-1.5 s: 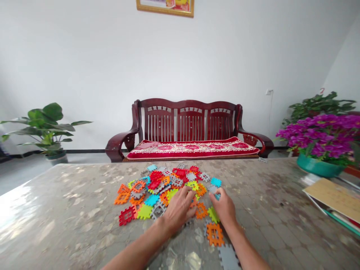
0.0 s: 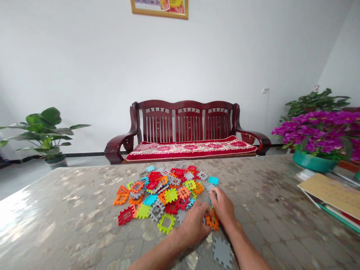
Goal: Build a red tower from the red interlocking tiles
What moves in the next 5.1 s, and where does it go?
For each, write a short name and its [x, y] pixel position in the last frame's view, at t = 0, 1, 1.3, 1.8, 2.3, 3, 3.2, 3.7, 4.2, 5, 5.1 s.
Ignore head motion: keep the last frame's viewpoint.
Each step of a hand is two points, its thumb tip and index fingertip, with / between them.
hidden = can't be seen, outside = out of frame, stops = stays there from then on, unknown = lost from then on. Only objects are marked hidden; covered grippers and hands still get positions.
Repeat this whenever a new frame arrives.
lime green tile: hidden [210, 212] [210, 208] [199, 219] [205, 212] [227, 248] [224, 245] [218, 225] hidden hidden hidden
light blue tile: hidden [215, 207] [214, 203] [204, 210] [209, 202] [225, 232] [222, 230] [220, 212] [206, 198] [187, 177] [187, 177]
orange interlocking tile: [198, 210] [198, 210] [198, 210] [195, 212] [201, 209] [217, 245] [215, 244] [212, 220] hidden hidden hidden
solid gray tile: [223, 251] [223, 251] [223, 251] [223, 251] [223, 251] [223, 251] [223, 251] [223, 251] [223, 251] [214, 218] [208, 195]
left hand: [209, 227]/[210, 219] [124, 189]/[124, 186] [124, 192]/[124, 188] [125, 195]/[127, 192] stops
right hand: [213, 191]/[210, 193] [215, 217]/[210, 204] [215, 210]/[211, 202] [199, 222]/[200, 208] [204, 216]/[202, 204] [230, 268]/[217, 236] [228, 266]/[217, 236] [218, 233]/[210, 216] [175, 181]/[176, 171] [221, 226]/[210, 211] [213, 205]/[205, 191]

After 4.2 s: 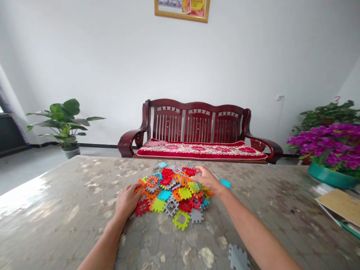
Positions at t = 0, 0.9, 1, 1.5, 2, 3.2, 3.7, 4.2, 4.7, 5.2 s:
pile of colorful interlocking tiles: [176, 194] [176, 194] [176, 194] [176, 194] [178, 194] [184, 204] [183, 201] [181, 201] [180, 204] [183, 215]
light blue tile: [219, 200] [200, 177] [200, 177] hidden hidden hidden hidden hidden hidden hidden
solid gray tile: [239, 259] [228, 221] [222, 198] hidden hidden hidden hidden hidden hidden hidden
left hand: [140, 189]/[141, 186] [139, 189]/[141, 186] [139, 190]/[142, 186] [142, 170]/[142, 168] [167, 169]/[166, 167] [159, 176]/[160, 174] [163, 165]/[162, 163] [170, 168]/[171, 168] [175, 171]/[177, 167] outside/[200, 234]
right hand: [190, 180]/[191, 170] [234, 230]/[222, 214] [226, 208]/[218, 193] [199, 169]/[198, 165] [188, 172]/[186, 173] [201, 180]/[198, 176] [197, 165]/[196, 164] [186, 171]/[184, 168] [184, 171]/[182, 167] [202, 189]/[200, 181]

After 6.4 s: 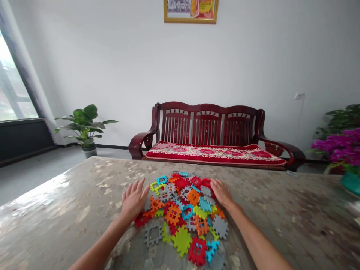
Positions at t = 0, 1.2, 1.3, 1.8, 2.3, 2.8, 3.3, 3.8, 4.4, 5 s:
pile of colorful interlocking tiles: [183, 211] [179, 206] [179, 205] [179, 204] [178, 206] stops
red open-frame tile: hidden hidden hidden hidden hidden [212, 186] [217, 185] [229, 191] [236, 190] [239, 192]
left hand: [147, 189]/[145, 181] [154, 184]/[157, 180] [153, 184]/[157, 179] [150, 181]/[152, 176] [159, 176]/[162, 174] [142, 181]/[142, 177] [141, 186]/[141, 183] stops
right hand: [212, 183]/[210, 180] [199, 246]/[196, 205] [196, 239]/[194, 202] [214, 182]/[211, 176] [211, 188]/[208, 184] [215, 191]/[210, 187] [224, 184]/[220, 185] [232, 188]/[233, 184] [235, 190]/[238, 186] [217, 195]/[208, 192]

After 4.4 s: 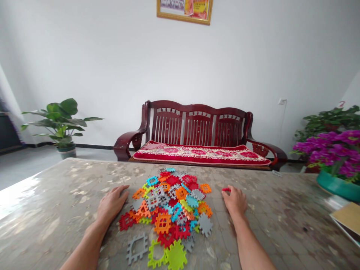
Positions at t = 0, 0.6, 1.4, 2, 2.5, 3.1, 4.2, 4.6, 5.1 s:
red window tile: hidden hidden hidden [203, 193] [209, 190] [210, 194] [208, 193] [229, 189] [229, 191]
right hand: [226, 191]/[228, 187] [208, 197]/[199, 195] [207, 196]/[199, 193] [205, 201]/[199, 189] [213, 190]/[212, 187] [212, 198]/[206, 188] [208, 198]/[209, 187] [227, 192]/[233, 186] [227, 193]/[232, 188]

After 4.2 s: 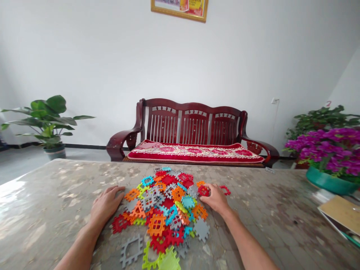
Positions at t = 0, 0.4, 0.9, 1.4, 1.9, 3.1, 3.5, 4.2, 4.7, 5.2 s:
red window tile: [204, 191] [225, 187] [224, 189] [221, 189] hidden [221, 189] [221, 189] [221, 189] hidden hidden
solid red tile: hidden hidden hidden [188, 184] [188, 184] [190, 181] [209, 191] [208, 195] [222, 187] [221, 189]
right hand: [204, 196]/[205, 186] [222, 190]/[229, 184] [223, 191]/[227, 186] [220, 191]/[224, 186] [211, 190]/[208, 182] [192, 181]/[193, 181] [210, 192]/[209, 192] [209, 199]/[210, 188] [224, 190]/[227, 184] [220, 191]/[226, 184]

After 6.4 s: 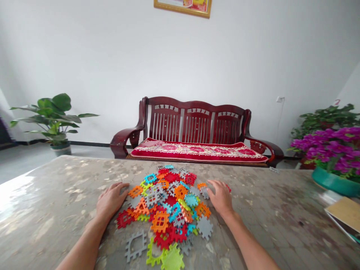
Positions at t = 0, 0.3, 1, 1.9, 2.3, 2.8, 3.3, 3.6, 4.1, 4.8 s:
red window tile: [190, 179] [190, 179] [196, 179] [211, 194] [225, 186] stops
right hand: [210, 188]/[208, 181] [196, 183]/[194, 177] [203, 179]/[199, 178] [213, 198]/[213, 187] [226, 187]/[231, 180] [223, 188]/[229, 180] [223, 190]/[231, 179] [223, 189]/[230, 179] [198, 180]/[197, 171] [199, 180]/[199, 169]

